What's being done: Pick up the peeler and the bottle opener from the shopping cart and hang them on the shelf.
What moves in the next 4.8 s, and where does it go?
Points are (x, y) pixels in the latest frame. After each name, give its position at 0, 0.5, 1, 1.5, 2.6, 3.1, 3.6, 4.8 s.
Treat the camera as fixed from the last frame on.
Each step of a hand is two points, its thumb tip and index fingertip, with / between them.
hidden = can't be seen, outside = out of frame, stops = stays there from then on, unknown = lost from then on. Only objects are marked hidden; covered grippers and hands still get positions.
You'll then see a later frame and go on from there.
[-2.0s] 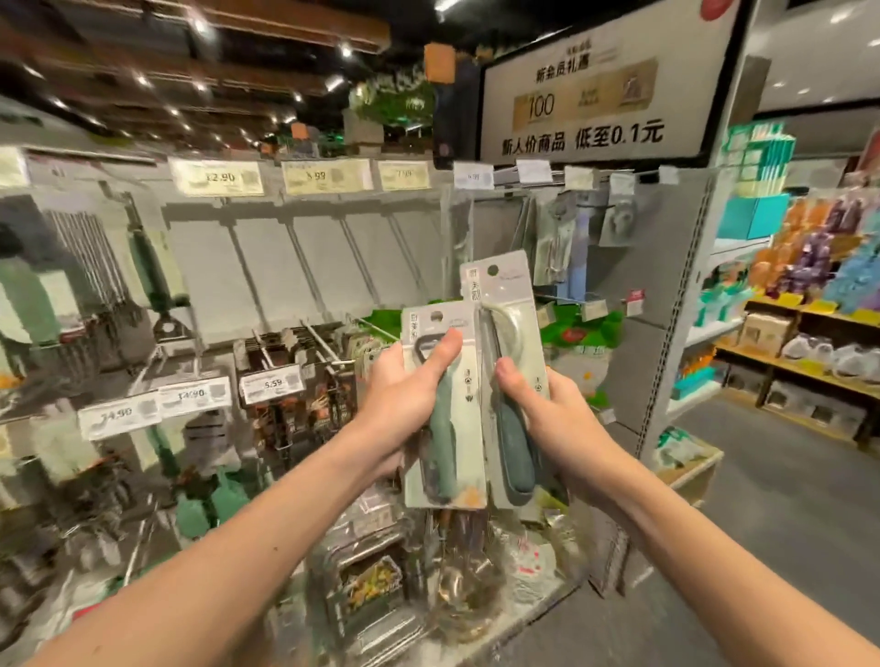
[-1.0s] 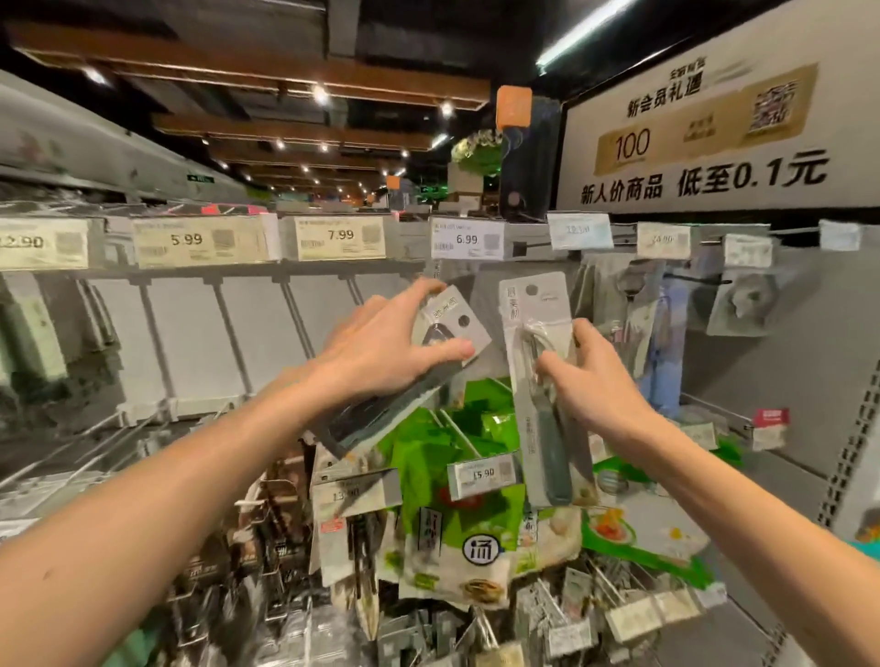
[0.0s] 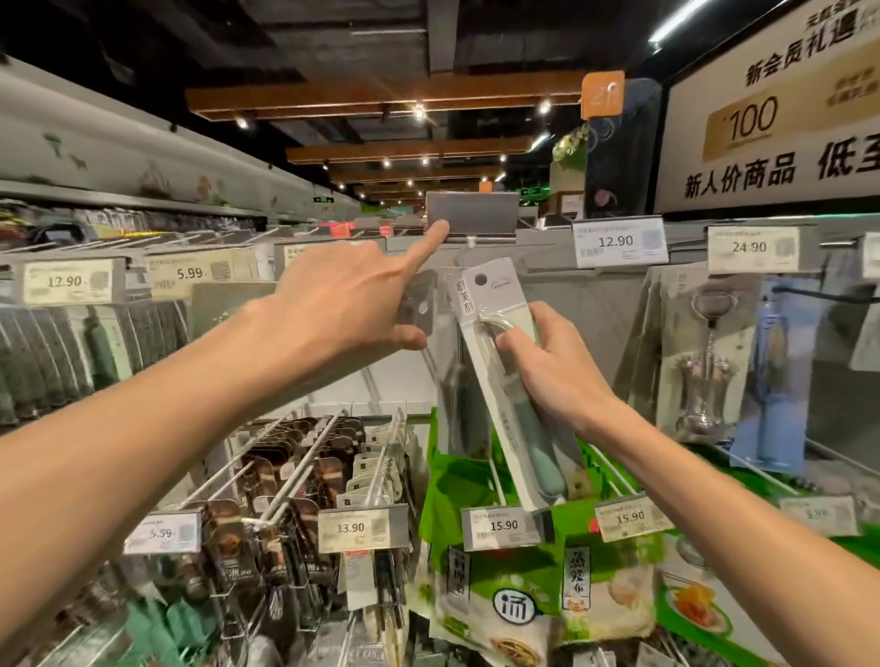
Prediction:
packaged green peeler with white loop head: (514, 388) (477, 371) (485, 406) stops
packaged green-handled bottle opener: (323, 351) (339, 357) (429, 358) (571, 378) (629, 364) (597, 354) (564, 347) (564, 347)
packaged green-handled bottle opener: hidden hidden hidden (561, 395) (573, 362) (568, 351) (557, 356) (629, 351)
white 6.99 price tag: (472, 213) (472, 213) (473, 254) stops
white 12.90 price tag: (620, 242) (620, 242) (620, 242) (620, 242) (630, 204) (616, 196) (614, 195) (617, 209)
left hand: (441, 330)/(449, 198) (442, 343)/(445, 210) (518, 317)/(471, 216) (585, 305)/(542, 295) (608, 263)/(595, 197) (598, 264)/(589, 188) (589, 263)/(586, 186) (605, 313)/(567, 222)
right hand: (501, 330)/(495, 320) (472, 328)/(476, 323) (466, 443)/(485, 369) (581, 379)/(581, 341) (645, 329)/(648, 314) (604, 313)/(603, 308) (605, 366)/(621, 328) (600, 352)/(628, 301)

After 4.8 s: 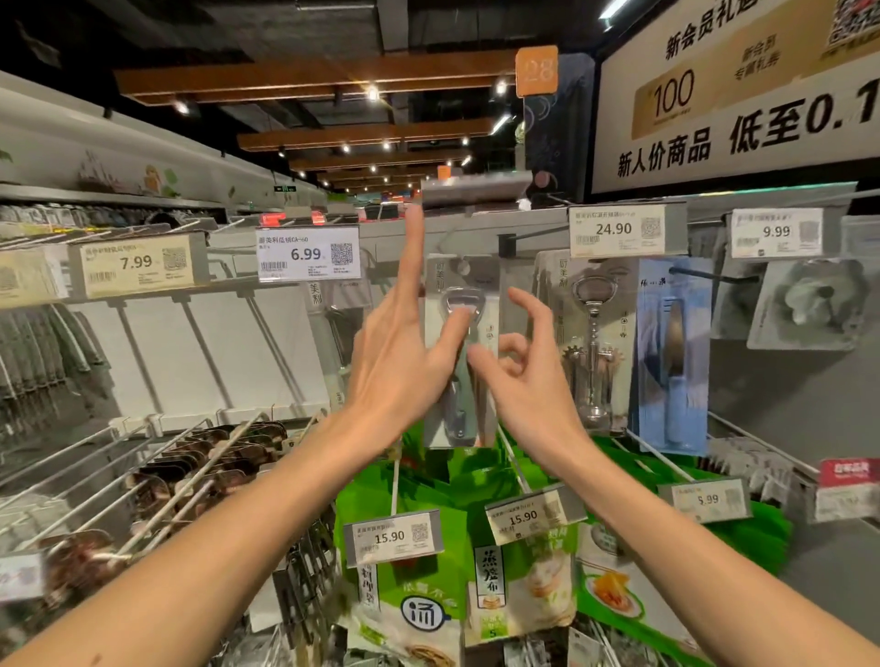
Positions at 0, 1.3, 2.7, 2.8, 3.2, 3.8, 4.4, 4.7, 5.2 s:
left hand: (467, 306)/(406, 206) outside unknown
right hand: (469, 349)/(499, 292) outside unknown

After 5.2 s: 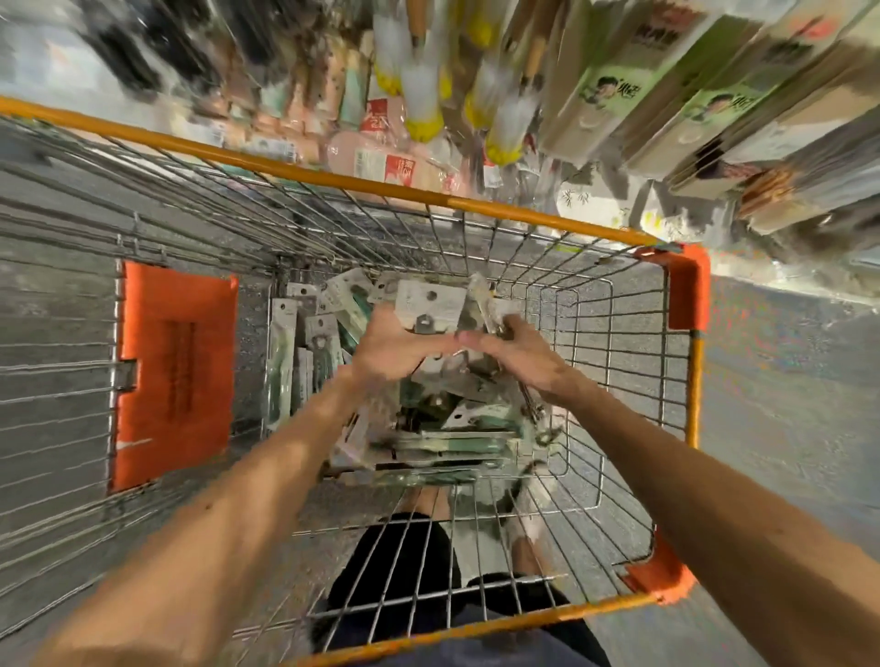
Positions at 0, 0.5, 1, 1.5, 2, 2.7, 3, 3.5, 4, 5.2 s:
packaged green tool with black head: (424, 351) (415, 460) hidden hidden hidden hidden hidden hidden hidden hidden
packaged metal wing corkscrew: (512, 364) (639, 461) hidden hidden hidden hidden hidden hidden hidden hidden
left hand: (465, 348)/(452, 324) (542, 457)/(519, 371) unknown
right hand: (461, 338)/(480, 322) (647, 383)/(585, 356) unknown

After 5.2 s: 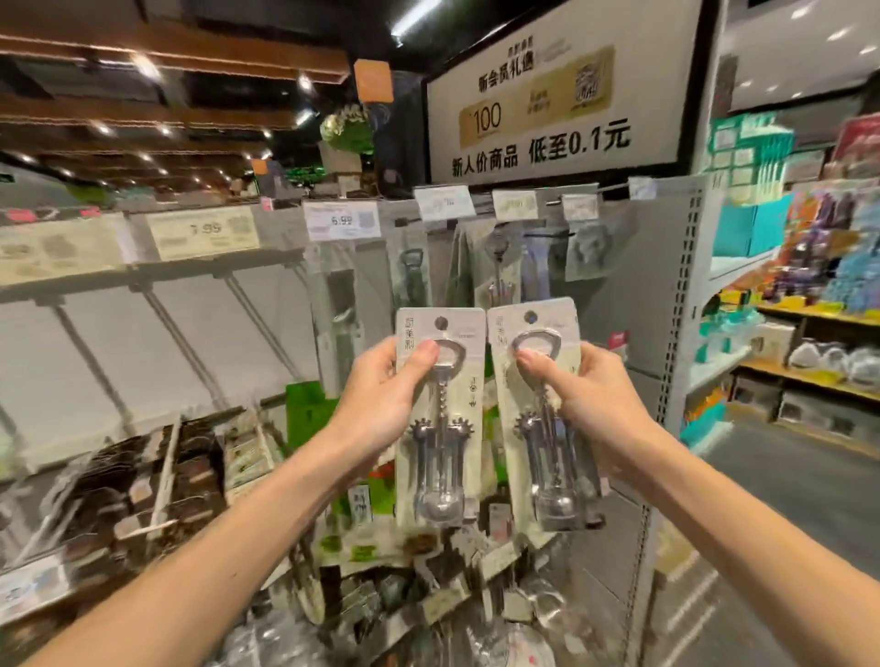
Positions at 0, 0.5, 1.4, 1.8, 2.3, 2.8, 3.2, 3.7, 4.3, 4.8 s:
packaged metal wing corkscrew: (547, 415) (573, 336) (544, 291) (535, 281) (498, 285) (538, 290) hidden hidden hidden hidden
packaged metal wing corkscrew: (440, 418) (491, 358) (513, 288) (511, 287) (494, 291) (501, 298) (524, 281) (503, 281) (521, 279) hidden
yellow 24.90 price tag: (514, 205) (514, 205) (529, 194) (534, 175) (524, 175) (524, 174) (528, 174) (519, 176) (518, 206) hidden
left hand: (430, 343)/(444, 344) (506, 277)/(503, 292) (535, 232)/(503, 194) (544, 230)/(508, 170) (509, 232)/(501, 171) (506, 228)/(499, 175) (517, 240)/(509, 174) (503, 251)/(492, 181) (506, 293)/(487, 295) outside
right hand: (520, 347)/(517, 347) (558, 289)/(552, 287) (525, 245)/(518, 247) (514, 236)/(510, 235) (487, 248)/(486, 257) (541, 263)/(528, 270) (521, 268)/(525, 246) (501, 266)/(495, 245) (541, 319)/(548, 321) outside

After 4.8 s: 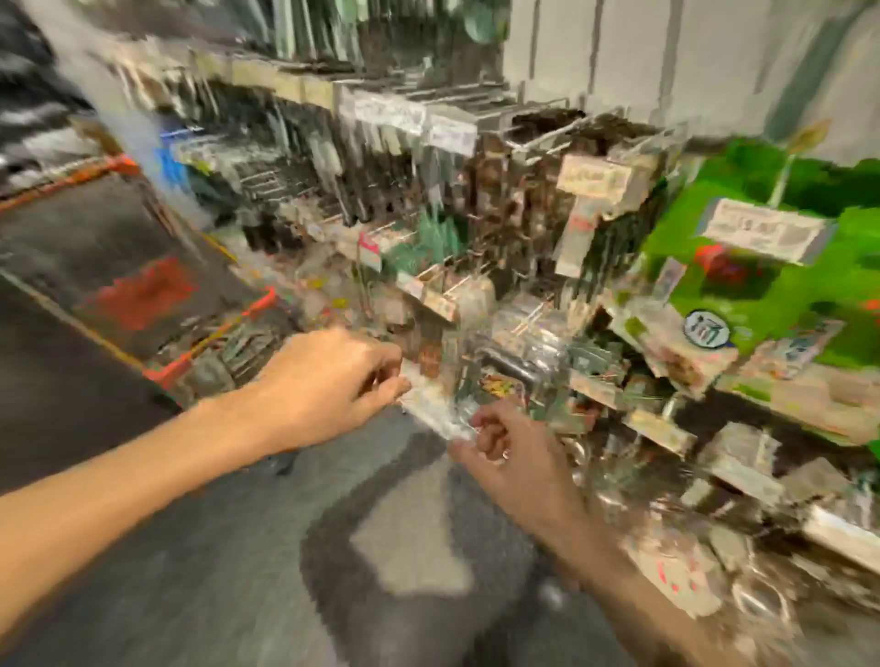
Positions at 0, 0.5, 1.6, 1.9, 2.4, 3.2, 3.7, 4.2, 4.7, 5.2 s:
packaged green peeler with white loop head: hidden hidden (201, 392) (201, 392) (199, 386) (160, 318) (99, 278) (44, 218) (47, 159) (90, 186)
packaged green peeler with white loop head: hidden hidden hidden hidden hidden (148, 284) (76, 247) (6, 194) outside outside
packaged green tool with black head: hidden hidden hidden hidden hidden (175, 302) (74, 238) (14, 184) outside outside
left hand: (411, 384)/(385, 383) (106, 412)/(108, 414) (149, 330)/(157, 328) (155, 352)/(170, 346) (165, 349)/(179, 349) (147, 273)/(141, 280) (83, 226)/(84, 229) outside/(13, 146) outside outside
right hand: (450, 439)/(468, 432) (164, 445)/(180, 439) (176, 334)/(175, 335) (181, 349)/(209, 340) (200, 356)/(208, 358) (187, 292)/(182, 294) (76, 216)/(87, 221) (10, 163)/(27, 161) outside outside

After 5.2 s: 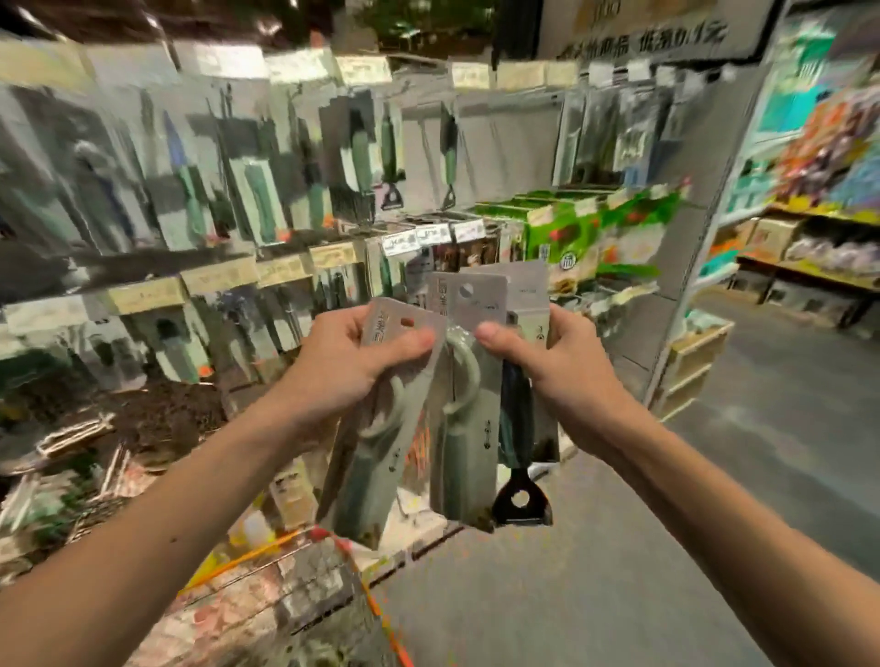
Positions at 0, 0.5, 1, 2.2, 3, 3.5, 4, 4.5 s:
packaged green peeler with white loop head: (377, 424) (548, 298) (590, 235) (593, 169) (592, 135) (585, 132) (591, 136) hidden
packaged green peeler with white loop head: (467, 402) (620, 271) (640, 199) (631, 153) (618, 148) (614, 145) (606, 142) (597, 129)
packaged green tool with black head: (520, 396) (657, 258) (669, 189) (650, 148) (636, 142) (631, 139) (621, 138) (622, 136)
white 6.99 price tag: (600, 74) (600, 74) (600, 74) (600, 74) (601, 55) stops
left hand: (431, 333)/(433, 327) (610, 202)/(603, 197) (630, 157)/(626, 159) (600, 111)/(602, 107) (591, 90)/(594, 48) (583, 94)/(588, 50) (599, 99)/(592, 50) (587, 89)/(591, 50)
right hand: (481, 325)/(479, 308) (641, 192)/(628, 191) (652, 164)/(653, 150) (636, 127)/(641, 119) (622, 124)/(626, 114) (617, 123)/(623, 111) (606, 120)/(610, 109) (609, 112)/(616, 105)

